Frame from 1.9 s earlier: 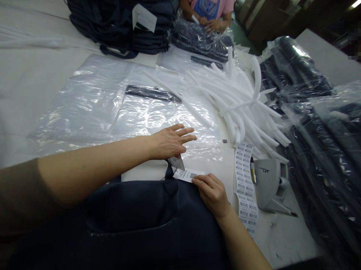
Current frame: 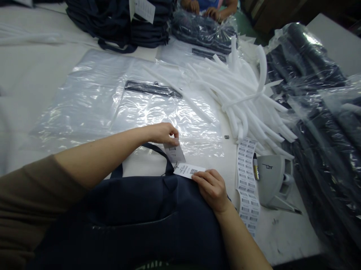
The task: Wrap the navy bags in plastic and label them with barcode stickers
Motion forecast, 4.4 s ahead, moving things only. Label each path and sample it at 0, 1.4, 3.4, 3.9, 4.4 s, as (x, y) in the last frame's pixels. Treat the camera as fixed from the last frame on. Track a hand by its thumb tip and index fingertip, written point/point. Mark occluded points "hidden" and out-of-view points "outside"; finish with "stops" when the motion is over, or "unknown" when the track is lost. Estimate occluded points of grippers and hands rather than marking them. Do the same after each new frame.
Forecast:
navy duffel bag: (135, 225) (135, 225) hidden (165, 195) (165, 195)
left hand: (176, 144)/(175, 143) (182, 137)/(179, 137) unknown
right hand: (199, 179)/(190, 177) (190, 156)/(191, 153) unknown

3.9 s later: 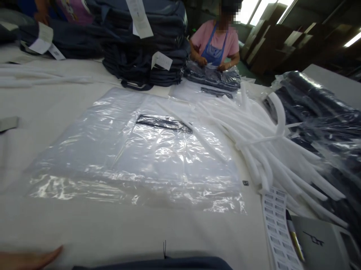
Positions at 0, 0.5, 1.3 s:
navy duffel bag: (164, 265) (164, 265) outside

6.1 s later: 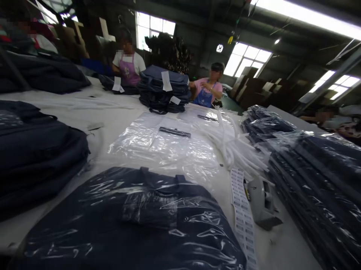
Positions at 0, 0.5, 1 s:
navy duffel bag: (141, 224) (141, 224) (134, 195)

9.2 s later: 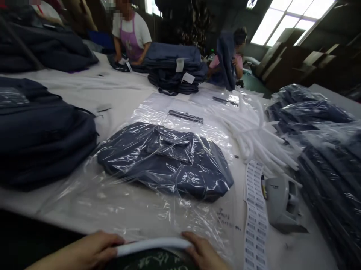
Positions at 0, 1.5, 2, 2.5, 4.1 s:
navy duffel bag: (166, 161) (155, 158) (159, 159) (163, 158) (154, 157)
clear plastic bag: (158, 184) (148, 175) (150, 180) (155, 177) (153, 173)
right hand: (187, 249)/(181, 234) (217, 189)/(214, 182) (192, 194)/(190, 180) (169, 191)/(166, 177) unknown

